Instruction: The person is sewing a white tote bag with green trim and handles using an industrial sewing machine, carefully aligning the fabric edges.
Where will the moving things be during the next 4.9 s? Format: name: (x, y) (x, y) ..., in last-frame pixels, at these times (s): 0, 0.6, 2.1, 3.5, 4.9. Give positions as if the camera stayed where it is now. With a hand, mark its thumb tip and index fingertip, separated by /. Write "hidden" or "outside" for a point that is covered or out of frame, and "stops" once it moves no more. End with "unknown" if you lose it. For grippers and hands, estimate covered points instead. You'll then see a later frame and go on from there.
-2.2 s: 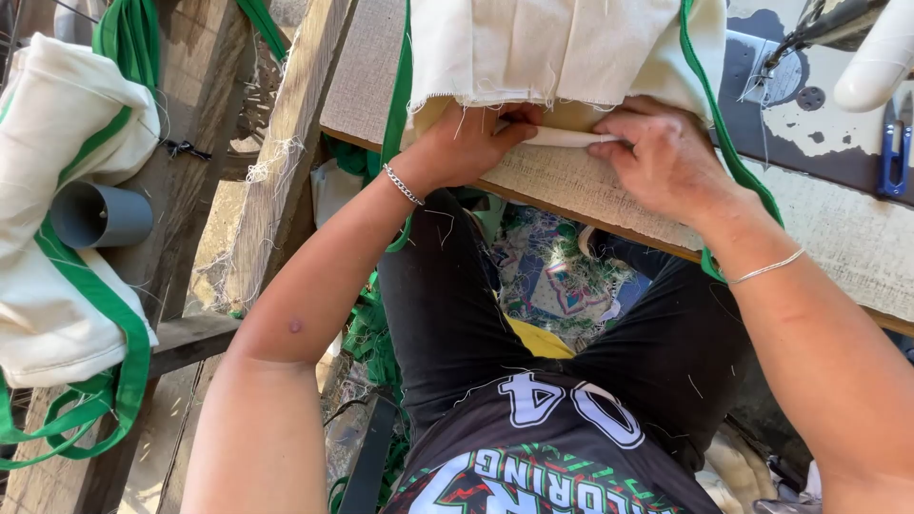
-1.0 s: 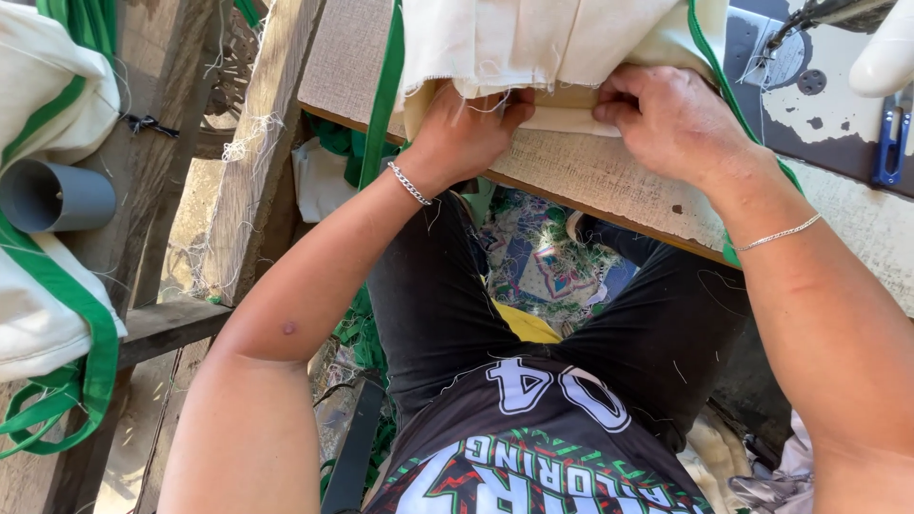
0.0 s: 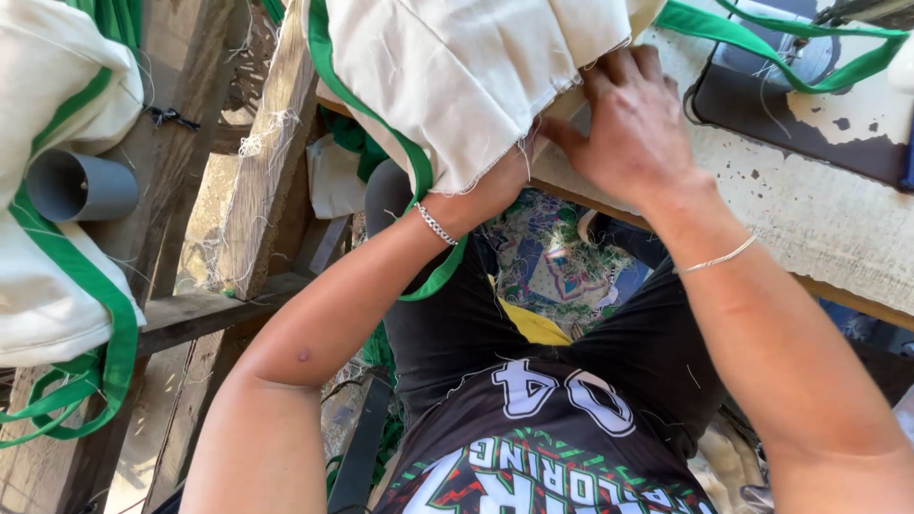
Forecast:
white tote bag with green handles: (464, 74) (490, 6) (636, 94) (649, 55) (641, 58)
left hand: (505, 141)/(537, 119) (669, 64)/(671, 102) (821, 55)/(813, 24) (796, 97)/(758, 91) (795, 108)/(792, 76)
right hand: (538, 127)/(582, 72) (564, 107)/(582, 76) (762, 133)/(803, 63) (735, 133)/(766, 79) (838, 83)/(836, 95)

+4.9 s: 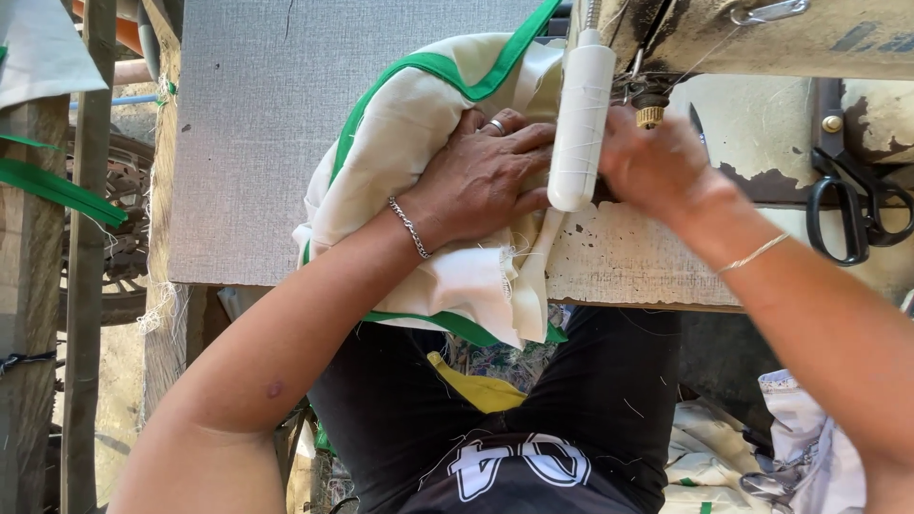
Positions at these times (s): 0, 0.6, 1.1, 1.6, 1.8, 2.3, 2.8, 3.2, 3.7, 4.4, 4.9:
white tote bag with green handles: (428, 186) (434, 185) (432, 181) (431, 182) (430, 181) (437, 172) (442, 169) (443, 166) (445, 198) (448, 224) (463, 226)
left hand: (564, 193)/(557, 163) (564, 197)/(576, 147) (559, 193)/(576, 146) (560, 201)/(564, 154) (565, 195)/(569, 151) (563, 183)/(564, 152) (552, 174)/(546, 157) (575, 195)/(570, 112) (465, 327)/(455, 342) (451, 418)/(438, 420) (536, 301)/(530, 269)
right hand: (609, 144)/(618, 148) (603, 95)/(600, 106) (588, 94)/(605, 64) (595, 103)/(610, 98) (588, 158)/(586, 140) (579, 147)/(579, 127) (578, 144)/(573, 93) (576, 145)/(587, 92) (555, 357)/(538, 328) (557, 320)/(513, 315) (570, 339)/(564, 311)

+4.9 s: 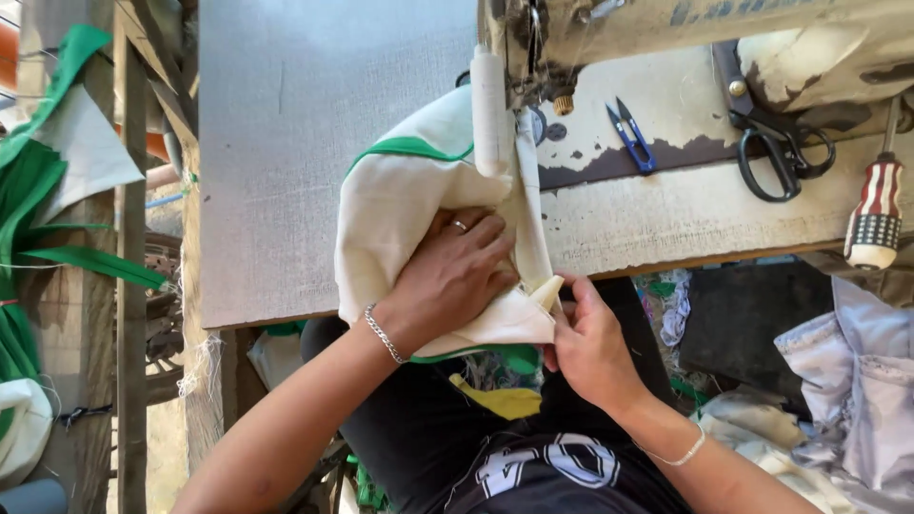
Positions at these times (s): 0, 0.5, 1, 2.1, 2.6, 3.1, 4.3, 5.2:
left hand: (516, 282)/(505, 256) (515, 310)/(513, 284) (523, 308)/(525, 295) (486, 332)/(562, 315) (522, 234)/(535, 195) (521, 237)/(535, 206) (511, 339)/(524, 301) (554, 367)/(522, 325)
right hand: (552, 309)/(543, 286) (541, 305)/(554, 277) (572, 290)/(567, 270) (541, 257)/(547, 242) (557, 242)/(555, 225) (576, 202)/(578, 205) (530, 284)/(524, 271) (548, 332)/(542, 346)

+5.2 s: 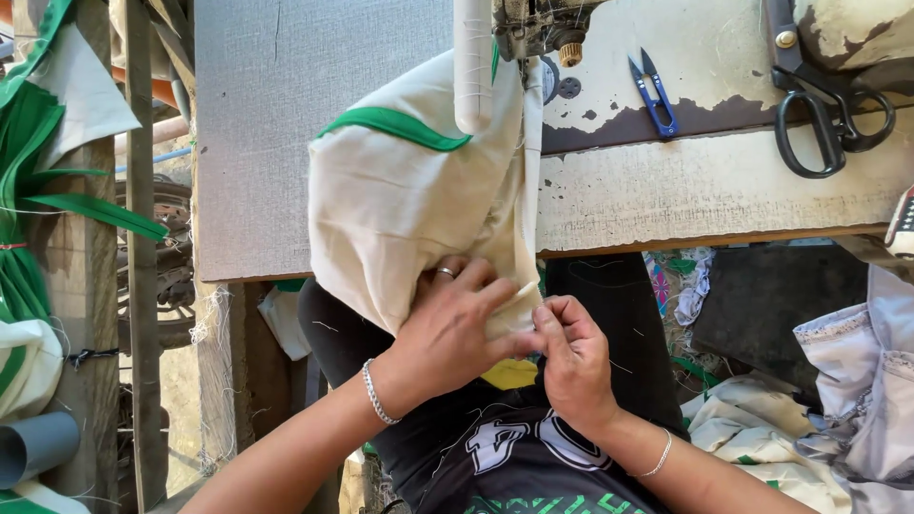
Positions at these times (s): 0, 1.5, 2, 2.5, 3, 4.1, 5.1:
white tote bag with green handles: (428, 193) (425, 176) (424, 171) (417, 168) (427, 174) (419, 128) (400, 95)
left hand: (541, 347)/(513, 301) (518, 239)/(520, 236) (504, 246)/(524, 233) (521, 232)/(527, 233) (503, 214)/(521, 165) (510, 167)/(492, 143) (419, 182)/(393, 122)
right hand: (541, 310)/(534, 323) (529, 267)/(526, 237) (511, 266)/(517, 266) (533, 231)/(522, 207) (526, 228)/(517, 200) (517, 186)/(508, 171) (565, 173)/(552, 139)

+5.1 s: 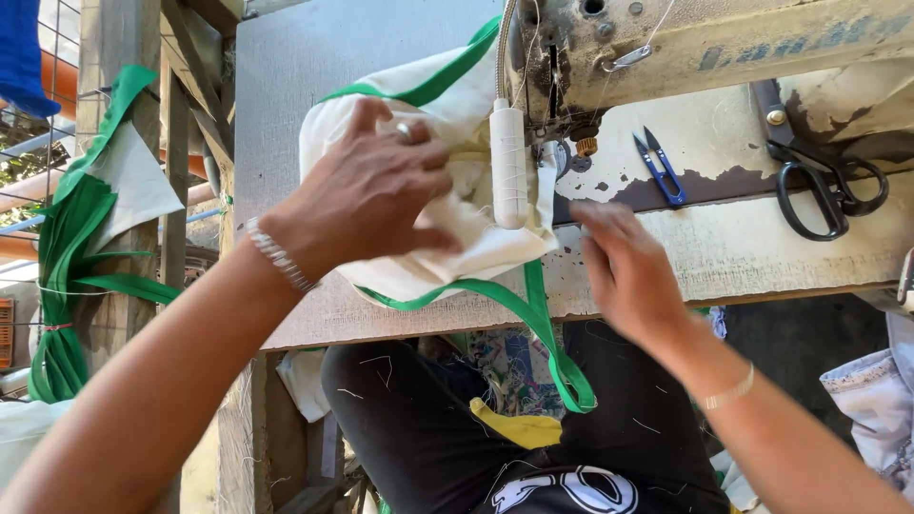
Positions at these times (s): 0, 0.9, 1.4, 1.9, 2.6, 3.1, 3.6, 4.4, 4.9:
white tote bag with green handles: (436, 178) (401, 219) (459, 277) (440, 283) (448, 289) (446, 287) (497, 283) (420, 296) (433, 297)
left hand: (454, 254)/(429, 201) (395, 359)/(321, 351) (571, 464)/(544, 440) (438, 310)/(397, 299) (512, 341)/(513, 296) (389, 218)/(402, 227) (407, 206)/(459, 226) (353, 255)/(341, 204) (469, 295)/(485, 287)
right hand: (586, 239)/(573, 209) (512, 337)/(522, 325) (573, 378)/(596, 391) (534, 363)/(538, 384) (562, 361)/(565, 384) (461, 287)/(492, 288) (440, 274)/(466, 272) (438, 324)/(447, 319) (452, 397)/(449, 388)

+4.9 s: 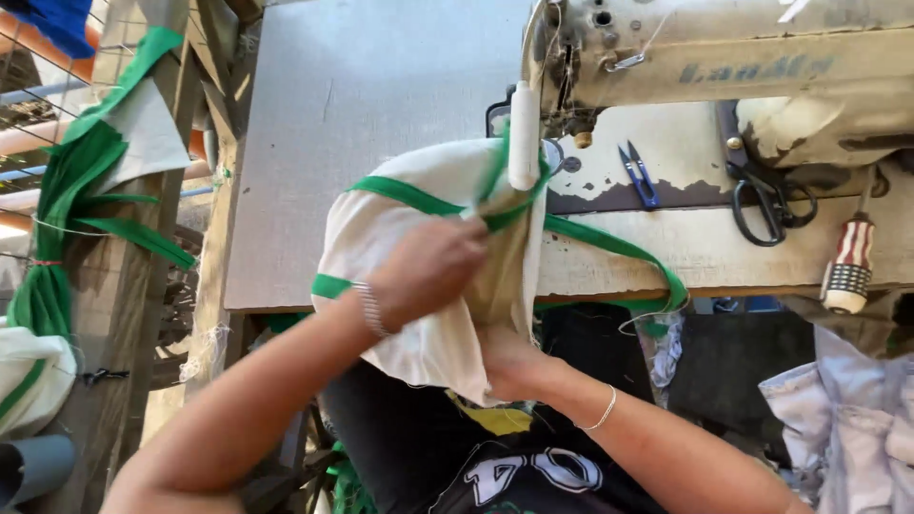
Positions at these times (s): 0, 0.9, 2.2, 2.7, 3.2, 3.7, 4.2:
white tote bag with green handles: (436, 264) (447, 265) (464, 279) (457, 272) (459, 268) (461, 272) (449, 271)
blue thread snips: (638, 176) (638, 176) (638, 176) (638, 176) (633, 172) (625, 144) (625, 144)
left hand: (470, 262)/(485, 257) (524, 309)/(538, 266) (563, 385)/(575, 340) (533, 298)/(542, 271) (525, 319)/(547, 281) (526, 327)/(555, 286) (520, 263)/(524, 219)
right hand: (443, 360)/(439, 354) (542, 331)/(541, 337) (546, 326)/(553, 297) (548, 345)/(539, 299) (596, 231)/(594, 208) (580, 216)/(573, 204) (525, 274)/(524, 237)

